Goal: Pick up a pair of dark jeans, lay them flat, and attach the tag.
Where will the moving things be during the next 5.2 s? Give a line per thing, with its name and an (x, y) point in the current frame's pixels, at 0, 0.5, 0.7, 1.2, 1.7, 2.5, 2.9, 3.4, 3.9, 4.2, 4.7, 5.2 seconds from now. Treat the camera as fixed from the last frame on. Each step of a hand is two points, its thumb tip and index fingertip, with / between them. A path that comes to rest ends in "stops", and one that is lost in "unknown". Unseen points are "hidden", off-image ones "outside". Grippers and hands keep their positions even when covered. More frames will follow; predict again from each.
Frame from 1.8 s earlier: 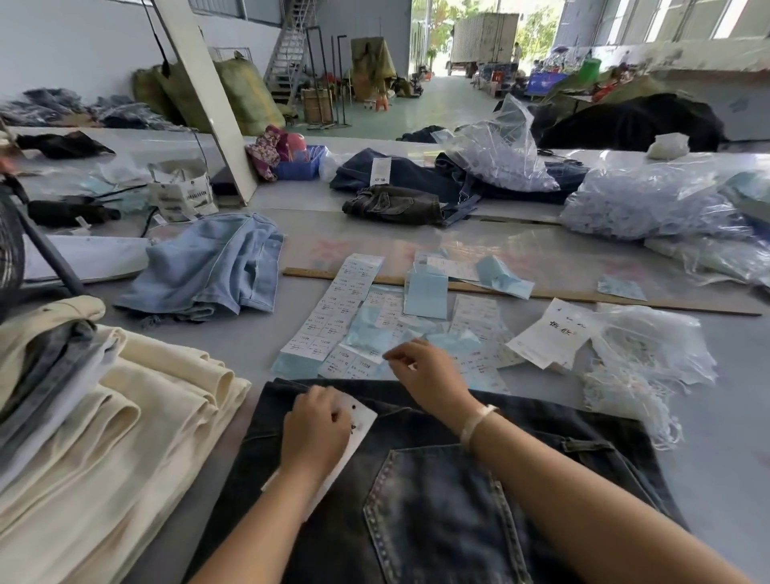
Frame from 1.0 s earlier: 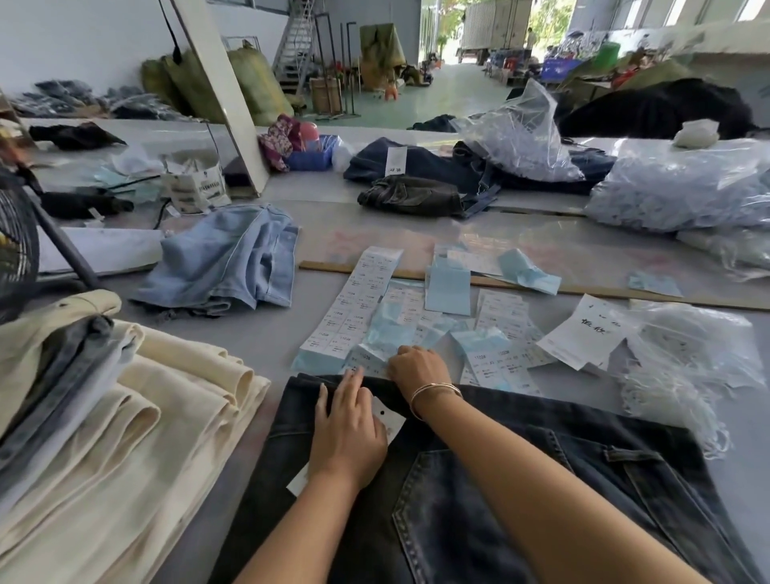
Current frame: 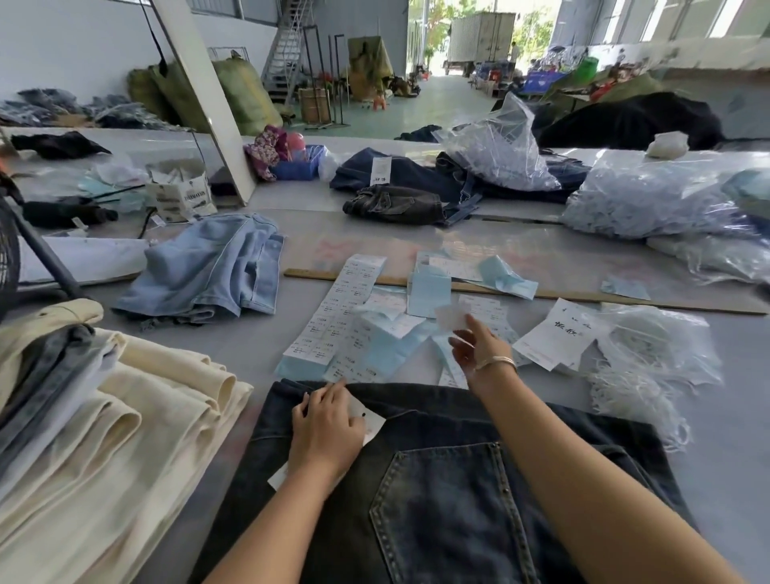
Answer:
white hang tag: (327, 444) (444, 460) (441, 478) (443, 473) (442, 475) (458, 500) (462, 501) (460, 501) (463, 502) (462, 501) (457, 506) (423, 490)
small white sticker label: (451, 317) (550, 398) (476, 435) (448, 476) (446, 480) hidden hidden hidden hidden hidden hidden hidden
white string tag fastener: hidden hidden hidden hidden hidden hidden hidden hidden hidden (639, 386) (526, 457) (520, 452)
left hand: (356, 409)/(348, 384) (426, 403)/(428, 401) (426, 424)/(431, 421) (430, 418)/(432, 418) (446, 442)/(427, 419) (470, 480)/(466, 445) (476, 461)/(476, 446) (476, 467)/(478, 453) (475, 467)/(477, 452) (473, 468)/(478, 453) (482, 483)/(490, 448) (484, 471)/(467, 428)
right hand: (464, 317)/(461, 325) (560, 412)/(549, 414) (491, 460)/(485, 450) (450, 499)/(453, 482) (442, 537)/(440, 522) (616, 359)/(617, 364) (625, 343)/(619, 344) (633, 349)/(622, 346) (611, 372)/(628, 373) (614, 358)/(622, 366) (524, 456)/(503, 427) (506, 439)/(504, 436)

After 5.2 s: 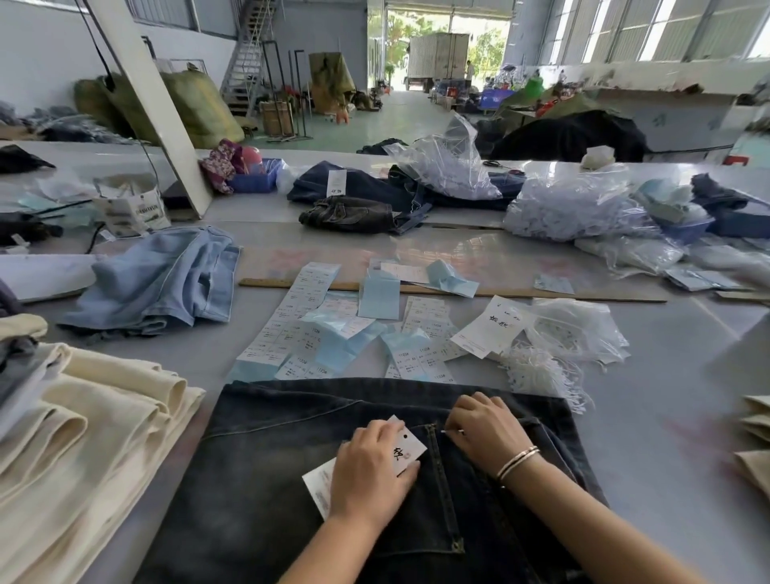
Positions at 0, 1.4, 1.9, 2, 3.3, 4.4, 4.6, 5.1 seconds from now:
white hang tag: (365, 471) (405, 486) (403, 486) (404, 486) (425, 483) (445, 481) (445, 479) (441, 491)
white string tag fastener: (452, 431) (424, 428) (422, 429) (422, 427) (500, 452) (509, 442) (509, 440) (492, 414)
left hand: (418, 449)/(405, 412) (414, 445)/(425, 436) (415, 445)/(426, 443) (410, 442)/(423, 443) (474, 418)/(478, 416) (506, 408)/(509, 407) (498, 398)/(499, 405) (488, 392)/(491, 396)
right hand: (440, 420)/(440, 418) (429, 440)/(428, 440) (426, 448)/(421, 440) (423, 445)/(418, 436) (507, 425)/(503, 425) (510, 413)/(513, 409) (512, 413)/(514, 413) (454, 441)/(449, 433)

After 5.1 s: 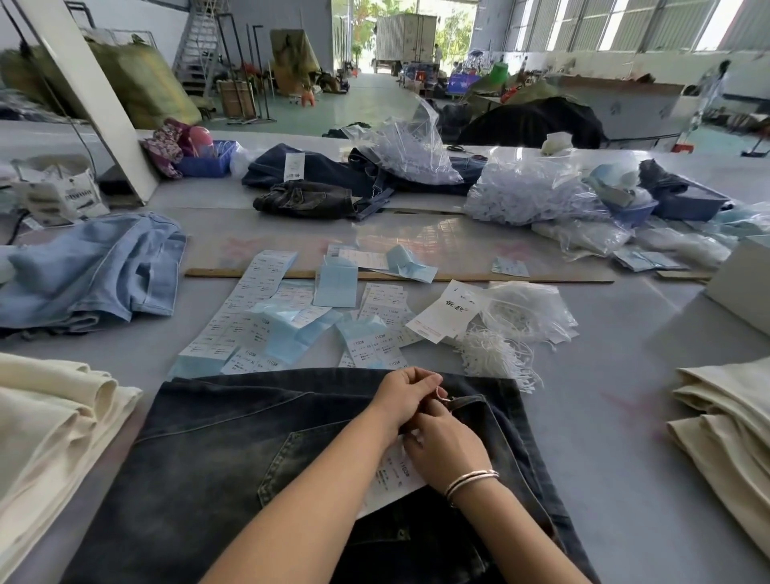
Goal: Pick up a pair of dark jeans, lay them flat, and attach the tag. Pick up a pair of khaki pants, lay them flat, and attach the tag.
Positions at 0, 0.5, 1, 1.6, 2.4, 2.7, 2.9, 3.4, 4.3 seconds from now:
dark denim jeans: (331, 484) (331, 484) (331, 484) (331, 484) (331, 484) (331, 484) (331, 484) (331, 484) (324, 503)
white hang tag: (392, 478) (431, 514) (448, 502) (488, 487) (459, 476) (461, 478) (460, 480) (455, 484) (452, 483)
white string tag fastener: (443, 399) (445, 419) (437, 400) (449, 405) (441, 399) (444, 405) (441, 403) (435, 408) (442, 409)
left hand: (439, 377)/(442, 381) (437, 390)/(449, 378) (423, 385)/(434, 373) (430, 391)/(434, 385) (433, 398)/(431, 390) (439, 401)/(434, 393) (440, 401)/(436, 392) (433, 402)/(421, 394) (142, 487)/(84, 481)
right hand: (405, 427)/(401, 419) (462, 441)/(453, 435) (433, 449)/(410, 406) (480, 410)/(481, 398) (446, 393)/(447, 385) (444, 394)/(443, 389) (440, 393)/(439, 386) (434, 395)/(432, 389) (453, 403)/(444, 394)

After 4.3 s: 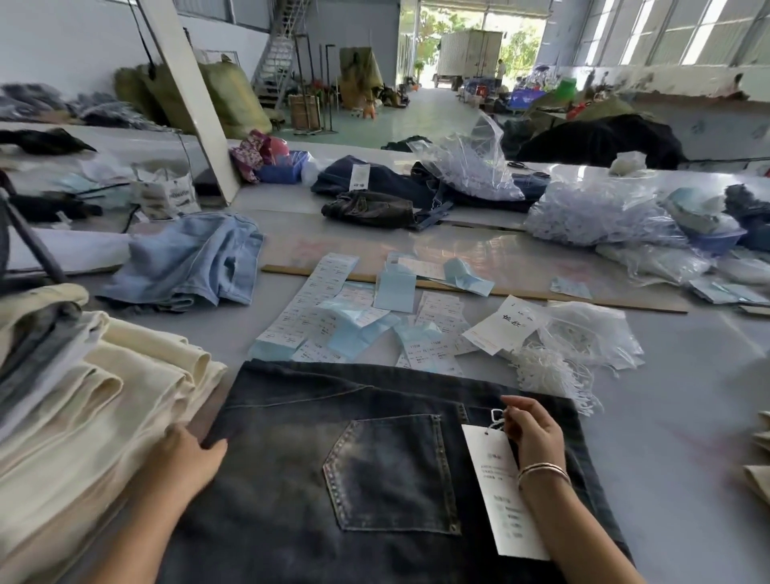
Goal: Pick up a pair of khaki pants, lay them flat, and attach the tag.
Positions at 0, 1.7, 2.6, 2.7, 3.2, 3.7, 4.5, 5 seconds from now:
khaki shorts with black trim: hidden hidden (377, 349) (390, 379) (406, 476) (411, 458) (411, 490) (418, 497)

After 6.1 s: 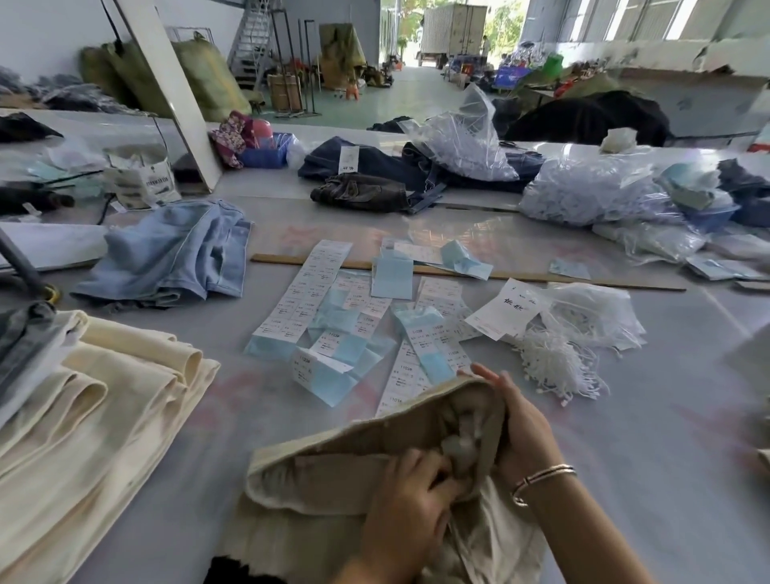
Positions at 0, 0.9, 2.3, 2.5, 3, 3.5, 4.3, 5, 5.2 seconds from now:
khaki shorts with black trim: (391, 500) (400, 508) (406, 518) (414, 503) (441, 460) (489, 380) (444, 465) (438, 478) (438, 478)
white hang tag: (505, 311) (505, 311) (505, 311) (505, 311) (505, 311) (505, 309) (504, 306) (409, 389) (440, 421)
left hand: (460, 499)/(468, 493) (457, 451)/(447, 449) (413, 446)/(434, 431) (354, 444)/(352, 436) (328, 353)/(317, 341) (433, 339)/(409, 369) (452, 506)/(438, 458) (400, 368)/(411, 373) (393, 400)/(411, 400)
right hand: (491, 372)/(467, 366) (489, 404)/(456, 412) (486, 443)/(471, 417) (499, 444)/(477, 425) (511, 340)/(524, 322) (553, 328)/(553, 284) (471, 335)/(489, 319) (410, 442)/(418, 445) (450, 360)/(444, 357)

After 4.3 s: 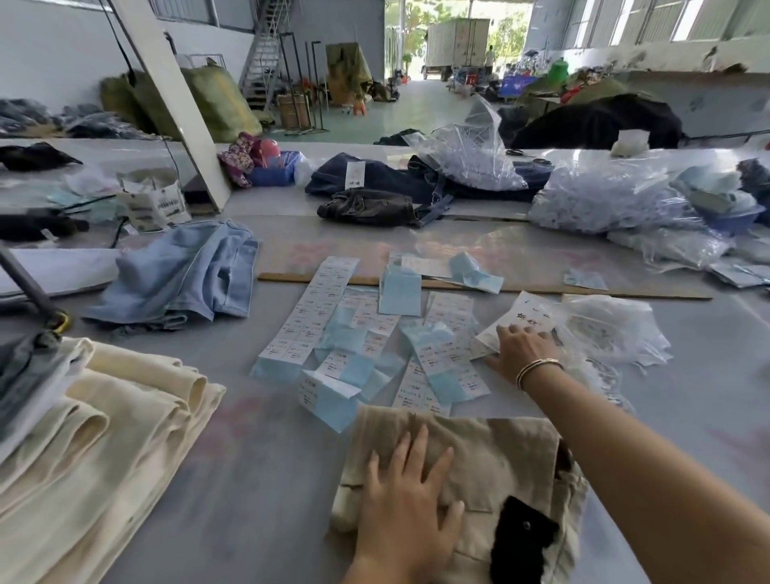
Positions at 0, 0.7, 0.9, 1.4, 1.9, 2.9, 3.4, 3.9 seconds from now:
khaki shorts with black trim: (457, 500) (451, 517) stops
white hang tag: (517, 323) (417, 421) (451, 452) (472, 476) (461, 469) (457, 467) (426, 378) (453, 442)
small white sticker label: hidden hidden hidden hidden hidden hidden (541, 372) (458, 442)
left hand: (468, 544)/(452, 489) (409, 393)/(420, 398) (402, 426)/(421, 426) (461, 441)/(440, 425) (454, 416)/(448, 419) (452, 429)/(454, 406) (407, 376)/(415, 383) (429, 427)/(442, 426)
right hand: (483, 353)/(502, 335) (420, 476)/(428, 477) (461, 382)/(455, 380) (455, 402)/(456, 373) (469, 397)/(480, 403) (484, 382)/(491, 386) (555, 386)/(554, 383) (486, 430)/(473, 421)

